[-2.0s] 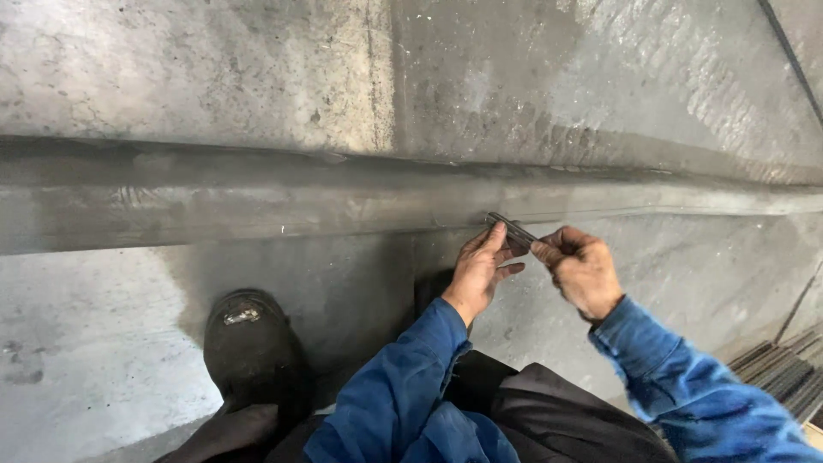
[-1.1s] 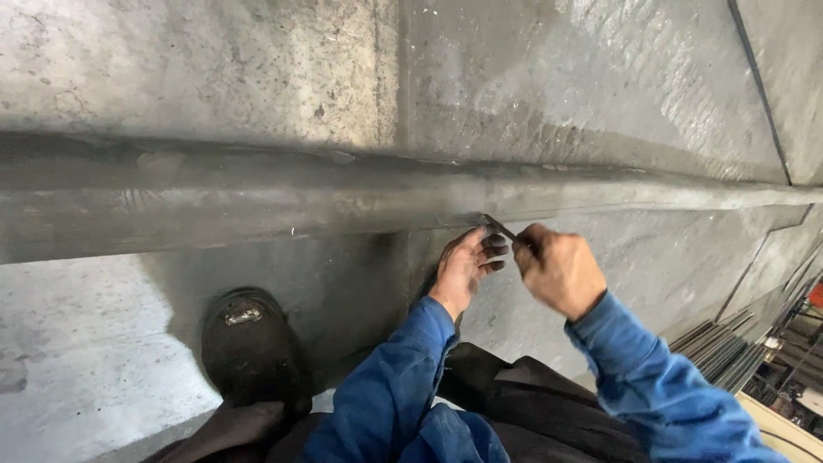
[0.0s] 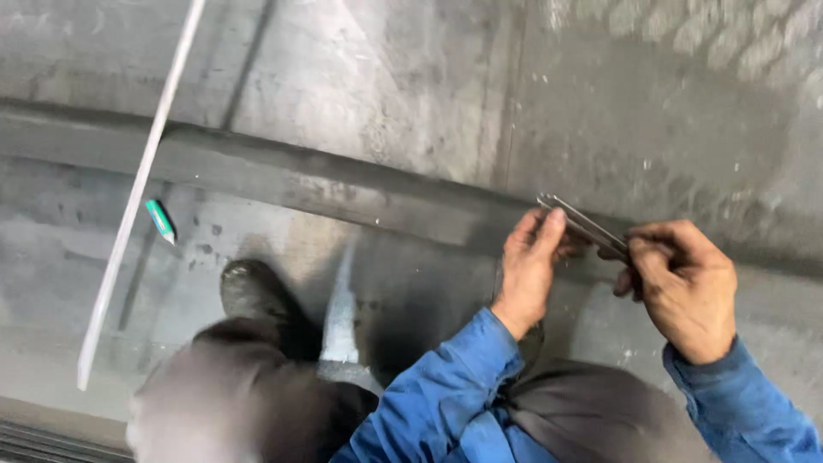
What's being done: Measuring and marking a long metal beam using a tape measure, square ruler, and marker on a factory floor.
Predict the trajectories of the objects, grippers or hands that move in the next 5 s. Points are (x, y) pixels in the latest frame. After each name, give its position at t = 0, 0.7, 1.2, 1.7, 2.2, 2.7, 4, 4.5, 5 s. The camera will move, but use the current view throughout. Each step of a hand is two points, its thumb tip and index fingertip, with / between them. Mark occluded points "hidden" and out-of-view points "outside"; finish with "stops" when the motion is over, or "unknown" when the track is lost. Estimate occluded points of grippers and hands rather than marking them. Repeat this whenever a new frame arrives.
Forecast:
metal scribing dividers: (592, 230) (382, 228) (358, 229) (362, 228) (356, 225) (365, 224) (345, 209) (361, 226) (346, 222)
left hand: (556, 219)/(563, 215) (359, 216)/(380, 220) (347, 215)/(368, 210) (351, 217)/(376, 215) (343, 214)/(367, 210) (354, 216)/(378, 214) (343, 215)/(363, 210) (356, 210)/(371, 222) (349, 221)/(361, 235)
right hand: (638, 246)/(634, 241) (368, 247)/(377, 229) (352, 244)/(355, 234) (351, 239)/(352, 230) (349, 237)/(353, 227) (352, 237)/(356, 226) (340, 223)/(347, 222) (351, 231)/(376, 223) (347, 252)/(352, 240)

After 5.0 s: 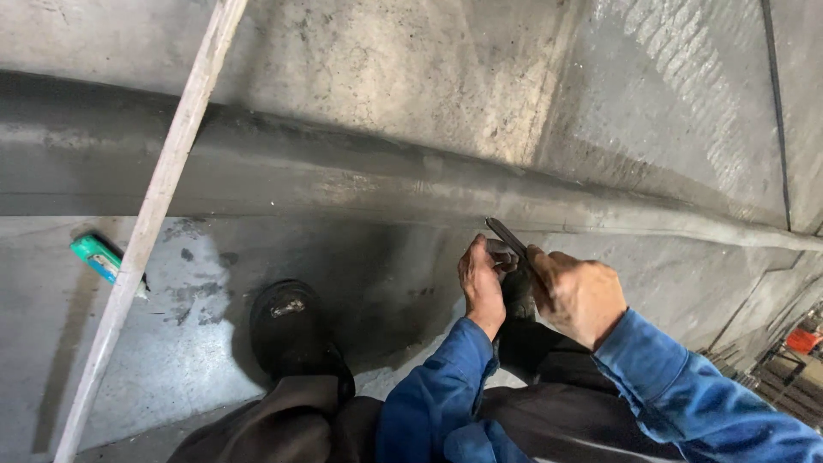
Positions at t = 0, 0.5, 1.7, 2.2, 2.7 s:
metal scribing dividers: (512, 243) (518, 232) hidden (767, 442) hidden
green marker pen: (107, 264) (107, 264) hidden hidden outside
right hand: (542, 280)/(539, 265) (537, 234)/(534, 245) unknown

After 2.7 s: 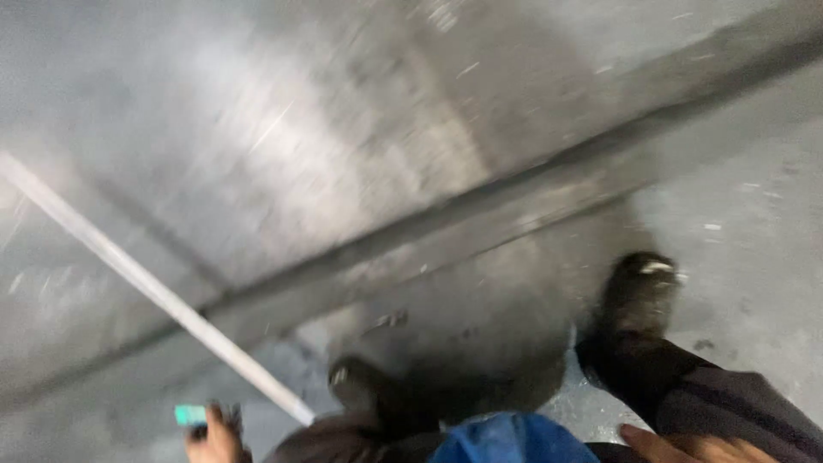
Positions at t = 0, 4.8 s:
left hand: (194, 415)/(191, 422) outside

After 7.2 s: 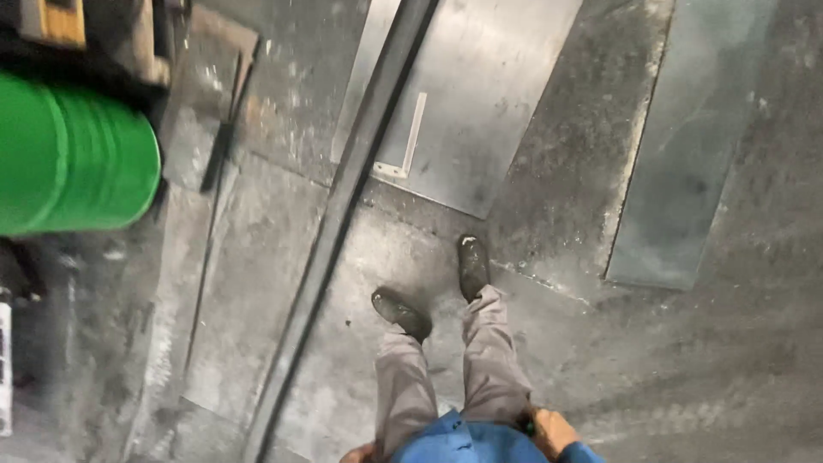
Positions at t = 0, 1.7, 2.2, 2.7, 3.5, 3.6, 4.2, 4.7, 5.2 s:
green marker pen: hidden hidden hidden (451, 235) (404, 324) (393, 333) (345, 375) (342, 419) (337, 436)
steel try square ruler: (413, 144) (437, 162) (443, 179) (390, 205) (328, 331) (321, 353) (302, 421) outside (290, 456)
right hand: (526, 434)/(522, 416) (449, 205)/(449, 202) (466, 228)/(462, 214) (447, 245)/(440, 231) (401, 335)/(393, 322) (394, 346)/(383, 334) (350, 387)/(340, 379) (342, 430)/(334, 418) (344, 446)/(334, 434)

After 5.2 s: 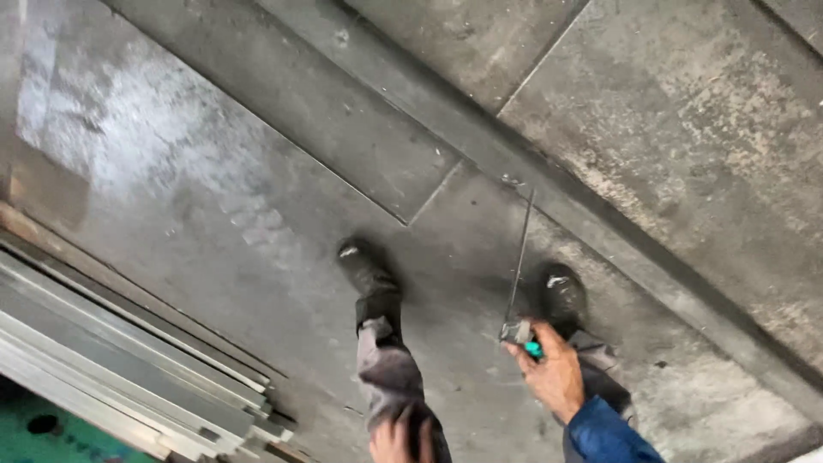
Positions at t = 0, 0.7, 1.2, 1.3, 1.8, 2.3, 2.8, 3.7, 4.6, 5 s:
green marker pen: (532, 349) (391, 349) (483, 354) (486, 342) (474, 292) (576, 221) (574, 215) (542, 218) (472, 304) (471, 181)
steel try square ruler: (518, 273) (405, 257) (574, 309) (569, 316) (531, 299) (536, 263) (536, 263) (536, 263) (523, 296) (514, 123)
long dark grey beam: (540, 186) (540, 186) (540, 186) (540, 186) (484, 136) (493, 140) (501, 128) (495, 122) (523, 151) (523, 151)
left hand: (422, 427)/(407, 413) (311, 353)/(302, 334) (391, 175)/(399, 121) (406, 161)/(423, 99) (421, 136)/(454, 74) (431, 120)/(464, 66) (407, 109)/(440, 57) (391, 104)/(419, 45) (419, 146)/(477, 120) (405, 191)/(471, 172)
right hand: (512, 354)/(522, 328) (381, 354)/(388, 320) (470, 329)/(497, 326) (475, 325)/(498, 327) (463, 280)/(485, 281) (548, 206)/(592, 184) (545, 202)/(583, 189) (527, 203)/(570, 195) (480, 286)/(481, 288) (458, 168)/(458, 170)

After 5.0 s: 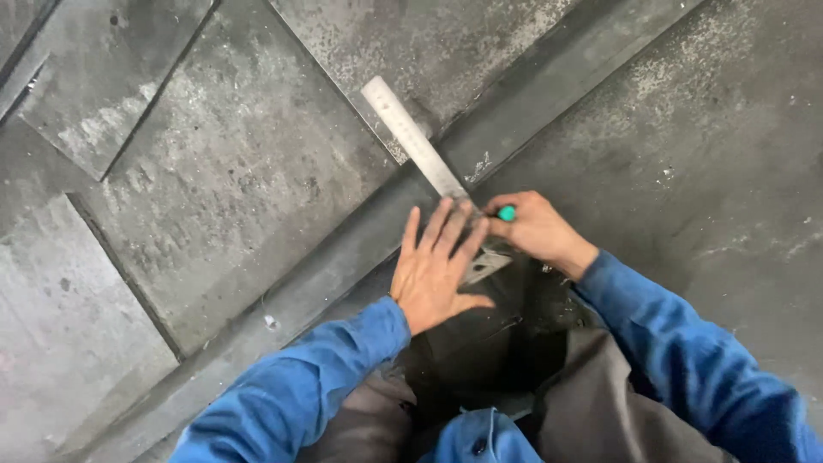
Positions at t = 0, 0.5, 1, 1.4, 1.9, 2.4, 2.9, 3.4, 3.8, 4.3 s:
green marker pen: (507, 213) (504, 222) (497, 196) (495, 194) (499, 214) (507, 215) (514, 236) (506, 241) (528, 245) (543, 251)
steel try square ruler: (428, 161) (416, 157) (418, 139) (412, 139) (426, 142) (432, 145) (438, 155) stops
left hand: (489, 306)/(486, 219) (472, 265)/(452, 178) (470, 249)/(412, 155) (467, 242)/(425, 153) (459, 244)/(415, 151) (462, 244)/(418, 160) (456, 183)/(428, 171) (440, 179)/(430, 177) (459, 183)/(446, 178) (471, 189)/(461, 180)
right hand: (483, 228)/(487, 226) (474, 228)/(479, 223) (468, 200)/(471, 200) (465, 198)/(471, 202) (466, 216)/(472, 210) (473, 223)/(479, 213) (477, 238)/(483, 229) (473, 240)/(475, 232) (492, 244)/(496, 234) (507, 251)/(512, 241)

